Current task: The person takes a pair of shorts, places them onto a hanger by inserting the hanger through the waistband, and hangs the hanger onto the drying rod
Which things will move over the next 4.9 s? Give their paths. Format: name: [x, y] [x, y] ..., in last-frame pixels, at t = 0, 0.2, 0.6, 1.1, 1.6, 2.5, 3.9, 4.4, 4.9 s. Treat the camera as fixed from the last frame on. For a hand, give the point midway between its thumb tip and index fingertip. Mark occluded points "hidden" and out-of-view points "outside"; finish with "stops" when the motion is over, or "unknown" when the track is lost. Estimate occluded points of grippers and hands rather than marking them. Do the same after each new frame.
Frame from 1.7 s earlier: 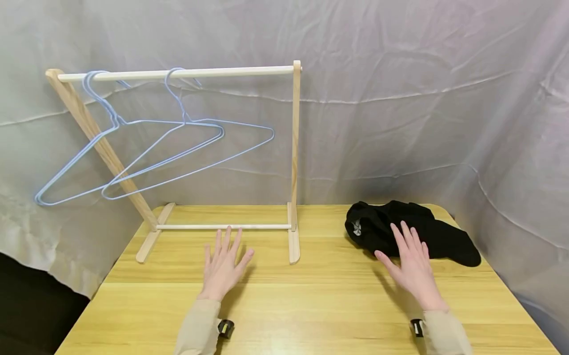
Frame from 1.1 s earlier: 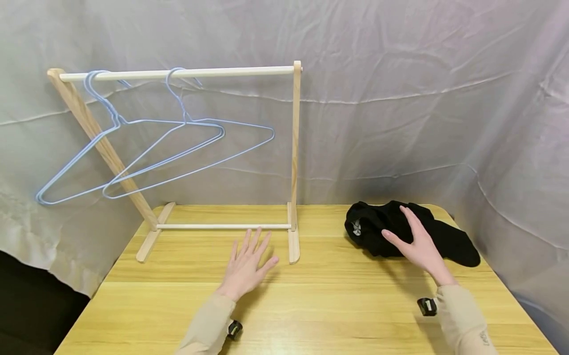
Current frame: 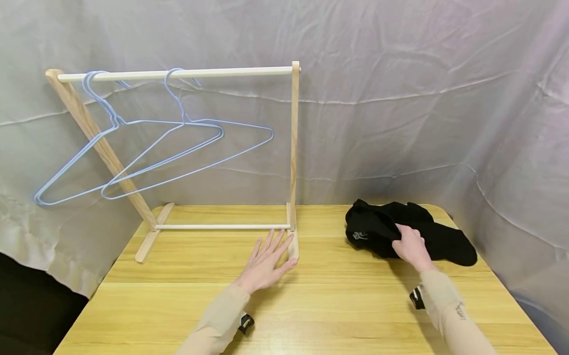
black shorts with white drawstring: [400, 227] [398, 227] [389, 235] [365, 251] [364, 250] [326, 209] [307, 269] stops
left hand: [295, 247] [296, 247] [303, 251] [323, 270] [332, 268] [267, 165] [257, 240] [260, 235] [264, 237]
right hand: [394, 234] [399, 232] [383, 226] [349, 240] [347, 238] [365, 165] [355, 230] [358, 247] [366, 230]

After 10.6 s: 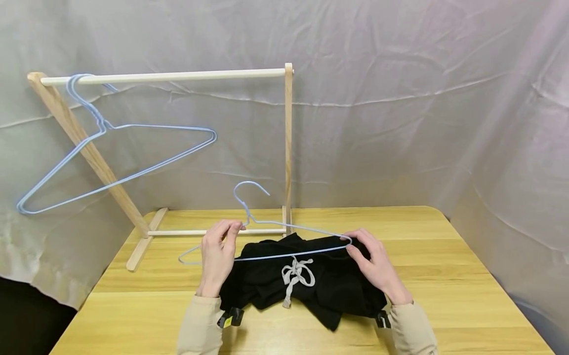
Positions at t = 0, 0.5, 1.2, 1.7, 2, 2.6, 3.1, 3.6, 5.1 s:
light blue wire hanger: [261, 240] [267, 244] [278, 249] [289, 255] [292, 255] [312, 230] [317, 229] [320, 228] [314, 236]
left hand: [244, 226] [249, 228] [268, 234] [284, 238] [288, 236] [306, 260] [295, 251] [289, 262] [208, 246]
right hand: [346, 242] [341, 246] [334, 250] [328, 250] [327, 250] [342, 242] [347, 240] [350, 238] [354, 242]

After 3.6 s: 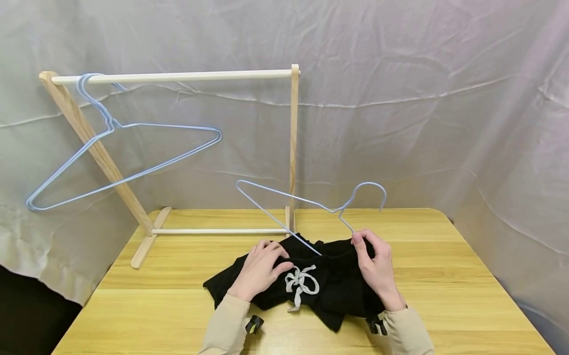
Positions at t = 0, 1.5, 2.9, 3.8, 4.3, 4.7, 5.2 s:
light blue wire hanger: [324, 229] [318, 236] [325, 252] [314, 262] [306, 266] [298, 260] [295, 254]
left hand: [292, 261] [214, 244] [235, 244] [265, 252] [276, 258] [267, 253] [263, 243]
right hand: [354, 239] [358, 243] [361, 248] [343, 251] [337, 253] [345, 250] [346, 245]

